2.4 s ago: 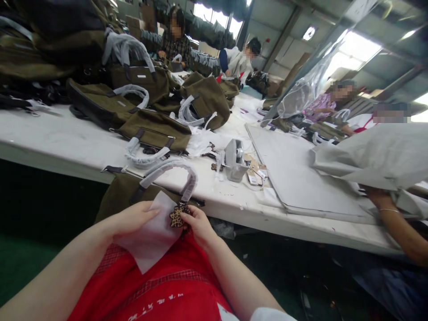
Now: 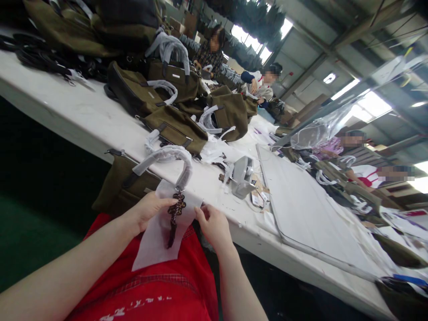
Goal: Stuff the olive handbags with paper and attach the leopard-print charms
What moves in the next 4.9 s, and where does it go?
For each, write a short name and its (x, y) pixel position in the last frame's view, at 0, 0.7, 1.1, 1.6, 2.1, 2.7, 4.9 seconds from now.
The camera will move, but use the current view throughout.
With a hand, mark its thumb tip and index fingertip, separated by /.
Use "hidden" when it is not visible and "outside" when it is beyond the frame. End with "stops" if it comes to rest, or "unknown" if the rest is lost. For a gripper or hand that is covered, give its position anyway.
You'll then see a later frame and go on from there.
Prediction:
white tissue paper sheet: (164, 230) (163, 228) (159, 218) (150, 224) (152, 225) (148, 237) hidden
left hand: (181, 202)/(182, 197) (173, 199)/(173, 193) (173, 200)/(172, 192) (170, 204)/(171, 198) (168, 196)/(167, 202) (167, 199)/(170, 199) unknown
right hand: (196, 209)/(198, 217) (174, 196)/(176, 206) (186, 193)/(175, 202) (172, 191)/(174, 205) (172, 197)/(171, 206) (171, 194)/(173, 204) unknown

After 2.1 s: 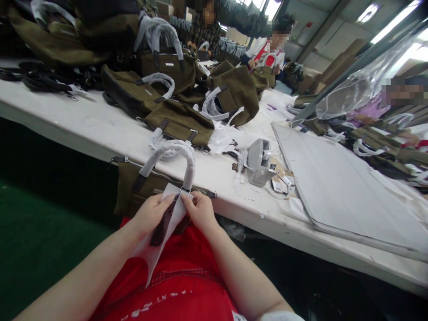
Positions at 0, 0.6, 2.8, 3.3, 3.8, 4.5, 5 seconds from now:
white tissue paper sheet: (167, 227) (165, 239) hidden hidden hidden (167, 232) (147, 241)

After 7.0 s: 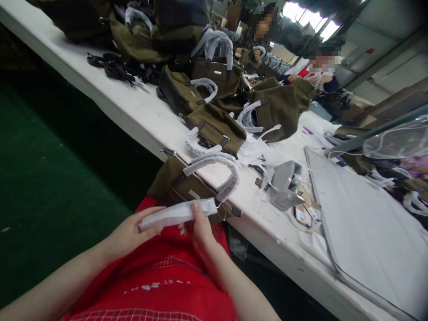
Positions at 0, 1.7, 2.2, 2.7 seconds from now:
white tissue paper sheet: (177, 214) hidden hidden (181, 224)
right hand: (196, 200)/(184, 218) (263, 214)/(252, 218) (309, 193)/(302, 196) (258, 213)/(253, 217)

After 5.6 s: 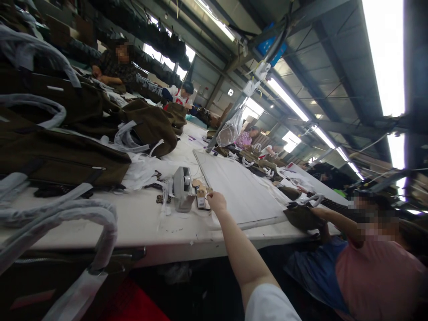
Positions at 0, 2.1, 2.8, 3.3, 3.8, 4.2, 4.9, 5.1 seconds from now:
brown hang tag with white label: (202, 198) (199, 196) (123, 245) outside outside outside outside outside
right hand: (209, 197)/(207, 198) (195, 203)/(201, 197) (133, 259)/(123, 267) outside outside outside outside outside

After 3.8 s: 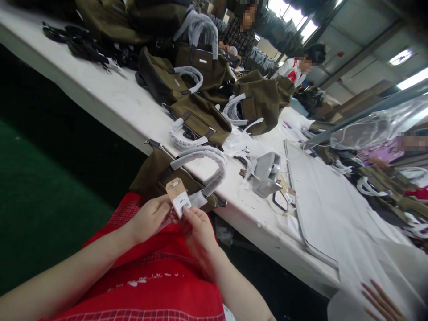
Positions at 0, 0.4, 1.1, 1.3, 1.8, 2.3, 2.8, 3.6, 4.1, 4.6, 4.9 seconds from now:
olive handbag with wrapped handles: (166, 178) (166, 178) (166, 178) (166, 178) (166, 178) (166, 178) (166, 178) (166, 178) (171, 182) (165, 194) (164, 187)
brown hang tag with white label: (179, 197) (184, 194) (177, 204) (176, 206) (181, 216) (181, 214) (177, 216) (165, 203) (135, 217) (136, 205) (142, 198)
left hand: (176, 200)/(179, 209) (179, 210)/(179, 219) unknown
right hand: (184, 207)/(179, 211) (189, 204)/(184, 211) (181, 212)/(182, 213) (179, 216)/(178, 217) (181, 216)/(176, 224) (182, 217)/(181, 230) (177, 220)/(173, 216) (184, 198)/(181, 199) (190, 162)/(188, 161) (164, 165)/(163, 167) (182, 166)/(178, 169)

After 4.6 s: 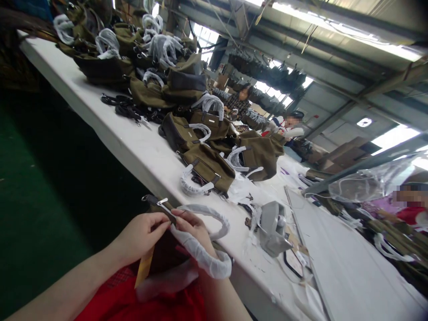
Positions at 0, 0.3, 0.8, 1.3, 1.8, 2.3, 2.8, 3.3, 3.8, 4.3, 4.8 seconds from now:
olive handbag with wrapped handles: (171, 250) (172, 241) (185, 236) stops
brown hang tag with white label: (144, 266) (149, 255) (160, 247) (176, 229) (170, 236) (168, 237) (168, 235) (168, 234) (168, 235) (167, 238) (166, 238)
left hand: (172, 223)/(170, 234) (165, 228)/(165, 227) (159, 233)/(156, 231) (179, 215)/(181, 210) (184, 210)/(184, 206) (171, 200)/(181, 211) (181, 224)/(183, 220) (181, 218)/(178, 221) stops
right hand: (177, 217)/(174, 218) (192, 217)/(186, 219) (185, 236)/(179, 232) (184, 228)/(176, 224) (178, 230)/(174, 237) (177, 227)/(178, 220) (181, 223)/(179, 224) (190, 220)/(186, 220) (186, 228)/(189, 210) (182, 230)/(184, 213) (182, 230)/(185, 214)

